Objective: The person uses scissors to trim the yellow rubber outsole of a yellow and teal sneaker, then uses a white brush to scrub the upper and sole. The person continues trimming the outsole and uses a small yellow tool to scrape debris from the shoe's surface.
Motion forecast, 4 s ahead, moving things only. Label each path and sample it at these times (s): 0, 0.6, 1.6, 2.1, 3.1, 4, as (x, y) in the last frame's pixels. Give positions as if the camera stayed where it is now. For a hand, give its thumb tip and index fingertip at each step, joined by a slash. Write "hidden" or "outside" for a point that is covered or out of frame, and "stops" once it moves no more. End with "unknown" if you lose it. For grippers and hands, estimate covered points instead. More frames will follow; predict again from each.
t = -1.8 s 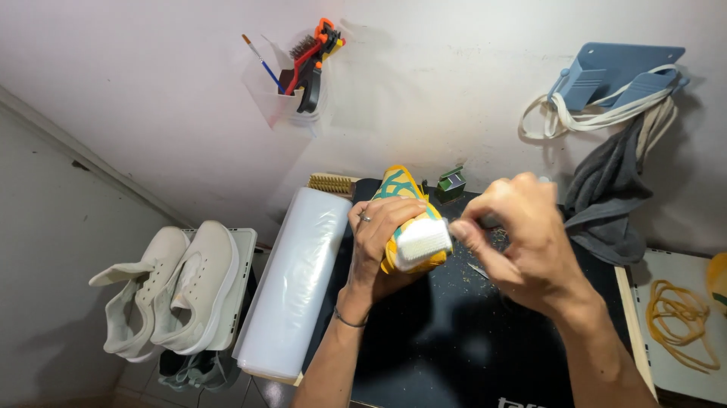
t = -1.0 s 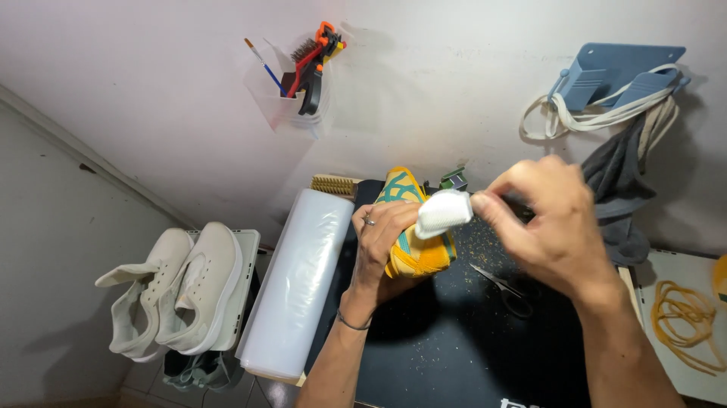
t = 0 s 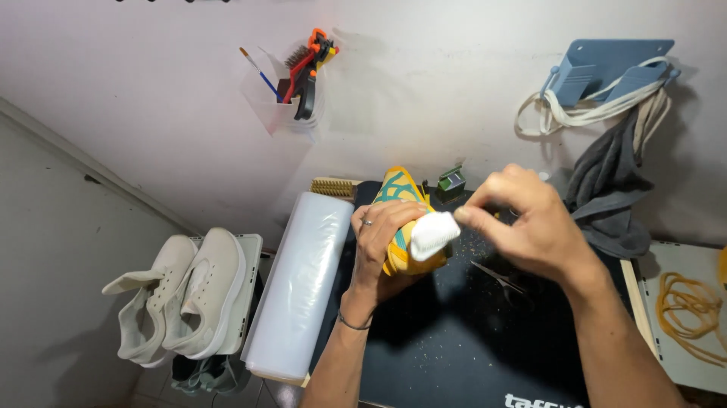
white brush with black handle: (460, 221) (473, 204) (473, 230) (473, 233) (462, 214) (475, 215)
left hand: (444, 250)/(424, 216) (443, 255)/(425, 212) (441, 243)/(409, 202) (435, 242)/(401, 206) (433, 245)/(391, 211) (436, 246)/(400, 214)
right hand: (458, 213)/(473, 219) (473, 193)/(481, 200) (476, 219)/(484, 220) (472, 225)/(477, 226) (463, 204)/(474, 212) (483, 207)/(489, 213)

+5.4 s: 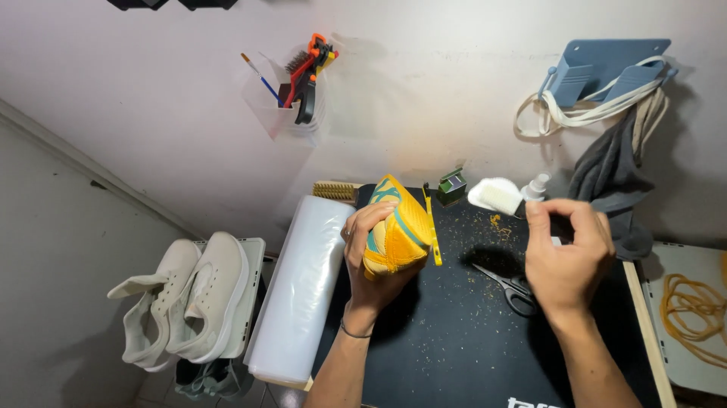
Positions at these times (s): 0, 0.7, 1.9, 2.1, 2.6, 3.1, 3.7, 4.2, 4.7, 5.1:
yellow and teal sneaker: (396, 229) (401, 217) (393, 171) (398, 161) (395, 161) (409, 168) (446, 153) (464, 249) (464, 278) (478, 281)
white brush with black handle: (523, 207) (460, 297) (459, 304) stops
black-handled scissors: (508, 288) (508, 288) (518, 249) (505, 186) (473, 140) (497, 143) (535, 122) (578, 191) (551, 267) (552, 256)
left hand: (430, 247)/(392, 214) (433, 240)/(410, 197) (404, 202)/(413, 150) (409, 187)/(416, 137) (407, 180)/(414, 121) (401, 183)/(434, 142) (442, 200)/(449, 143) (483, 311)/(514, 243) (475, 327)/(513, 297) (543, 376)/(514, 276)
right hand: (537, 202)/(546, 211) (472, 310)/(467, 303) (522, 260)/(526, 245) (499, 216)/(512, 201) (469, 175)/(480, 159) (490, 191)/(521, 150) (522, 167)/(556, 134) (559, 225)/(592, 201) (543, 294)/(556, 272) (541, 280)/(561, 260)

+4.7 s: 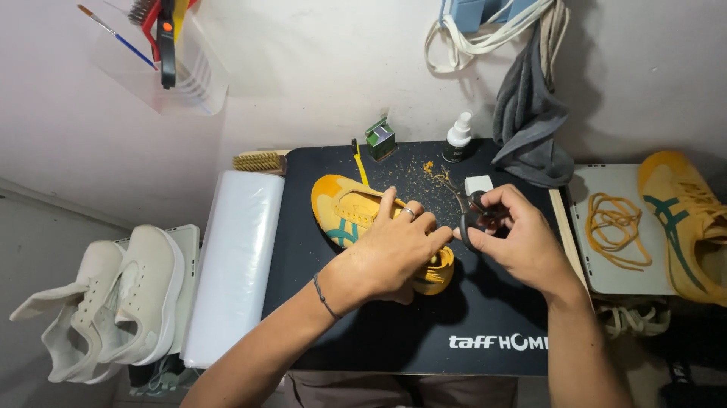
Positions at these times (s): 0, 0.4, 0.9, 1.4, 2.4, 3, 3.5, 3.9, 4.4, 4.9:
yellow and teal sneaker: (381, 235) (380, 239) (380, 239) (380, 239) (380, 239) (359, 183) (283, 133) (262, 97) (267, 82) (256, 82)
black-handled scissors: (468, 209) (468, 197) (459, 177) (463, 177) (473, 177) (458, 161) (392, 112) (372, 83) (365, 81) (398, 93)
left hand: (405, 280)/(437, 244) (455, 320)/(434, 223) (443, 165)/(435, 164) (415, 135)/(405, 166) (407, 317)/(439, 224) (365, 212)/(371, 151) (302, 141)/(308, 62) (267, 72)/(279, 65) (259, 38)/(255, 82) (259, 43)/(269, 86)
right hand: (468, 235)/(479, 211) (464, 222)/(482, 199) (442, 200)/(474, 170) (459, 206)/(492, 176) (467, 201)/(495, 178) (444, 182)/(441, 165) (385, 142)/(378, 131) (364, 113)/(356, 104) (354, 113)/(352, 97) (397, 113)/(424, 68)

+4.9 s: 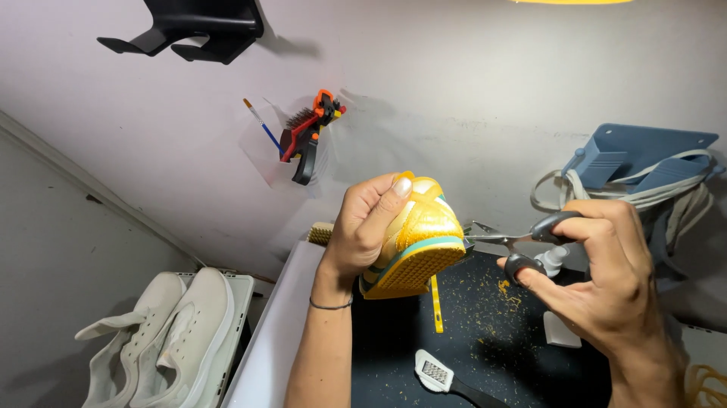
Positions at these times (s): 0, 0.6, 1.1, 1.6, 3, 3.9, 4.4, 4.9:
yellow and teal sneaker: (413, 238) (414, 245) (414, 245) (416, 245) (426, 248) stops
left hand: (407, 183)/(401, 218) (411, 182)/(400, 218) (412, 182)/(420, 212) (415, 182)/(428, 211) (428, 189)/(455, 209) (428, 188)/(444, 213) (430, 189)/(455, 214) (428, 190)/(443, 215)
right hand: (512, 259)/(556, 230) (516, 256)/(557, 230) (512, 254)/(550, 227) (514, 250)/(552, 224) (546, 226)/(566, 232) (545, 222)/(562, 231) (543, 225)/(560, 232) (541, 228)/(558, 233)

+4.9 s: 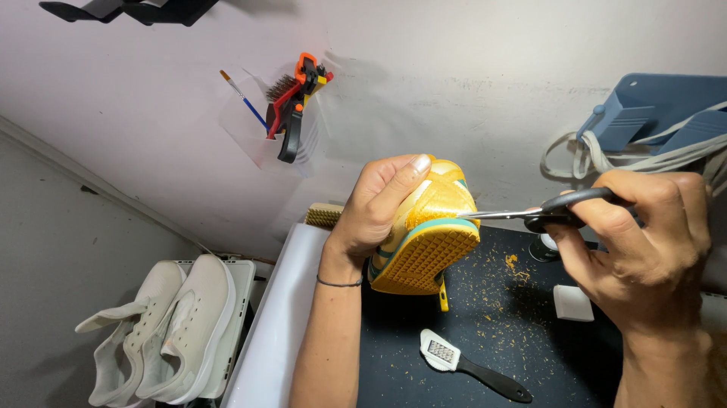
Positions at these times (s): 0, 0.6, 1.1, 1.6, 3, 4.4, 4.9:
yellow and teal sneaker: (425, 227) (426, 228) (426, 228) (428, 228) (438, 236) (438, 240) (435, 243)
black-handled scissors: (534, 214) (533, 214) (532, 214) (535, 214) (544, 217) stops
left hand: (425, 162)/(443, 189) (428, 161)/(443, 192) (428, 161)/(443, 193) (431, 162)/(444, 196) (447, 169)/(444, 207) (452, 169)/(452, 207) (451, 169)/(453, 208)
right hand: (553, 199)/(573, 203) (550, 201)/(574, 202) (547, 198)/(568, 204) (551, 197)/(576, 209) (557, 189)/(585, 206) (596, 190)/(593, 210) (585, 193)/(589, 212)

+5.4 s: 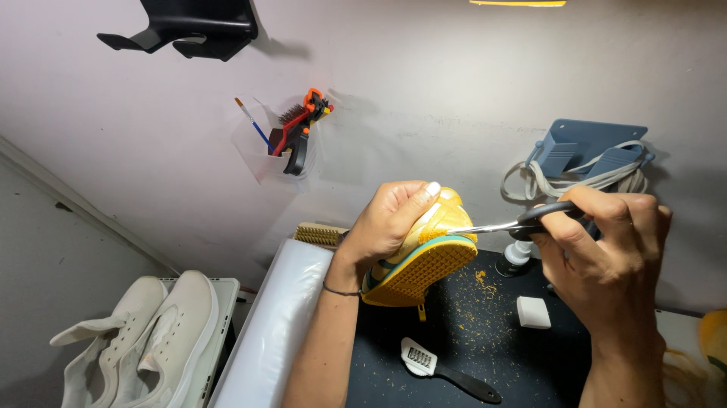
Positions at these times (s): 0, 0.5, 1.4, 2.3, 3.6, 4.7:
black-handled scissors: (515, 226) (509, 228) (517, 227) (520, 228) (526, 236) (523, 235)
left hand: (437, 187)/(443, 218) (441, 189)/(438, 221) (442, 191)/(441, 223) (444, 194)/(436, 226) (455, 197)/(441, 232) (456, 200)/(440, 233)
right hand: (554, 207)/(546, 222) (544, 204)/(541, 226) (564, 209)/(549, 226) (552, 218)/(555, 221) (566, 207)/(567, 234) (561, 205)/(565, 230)

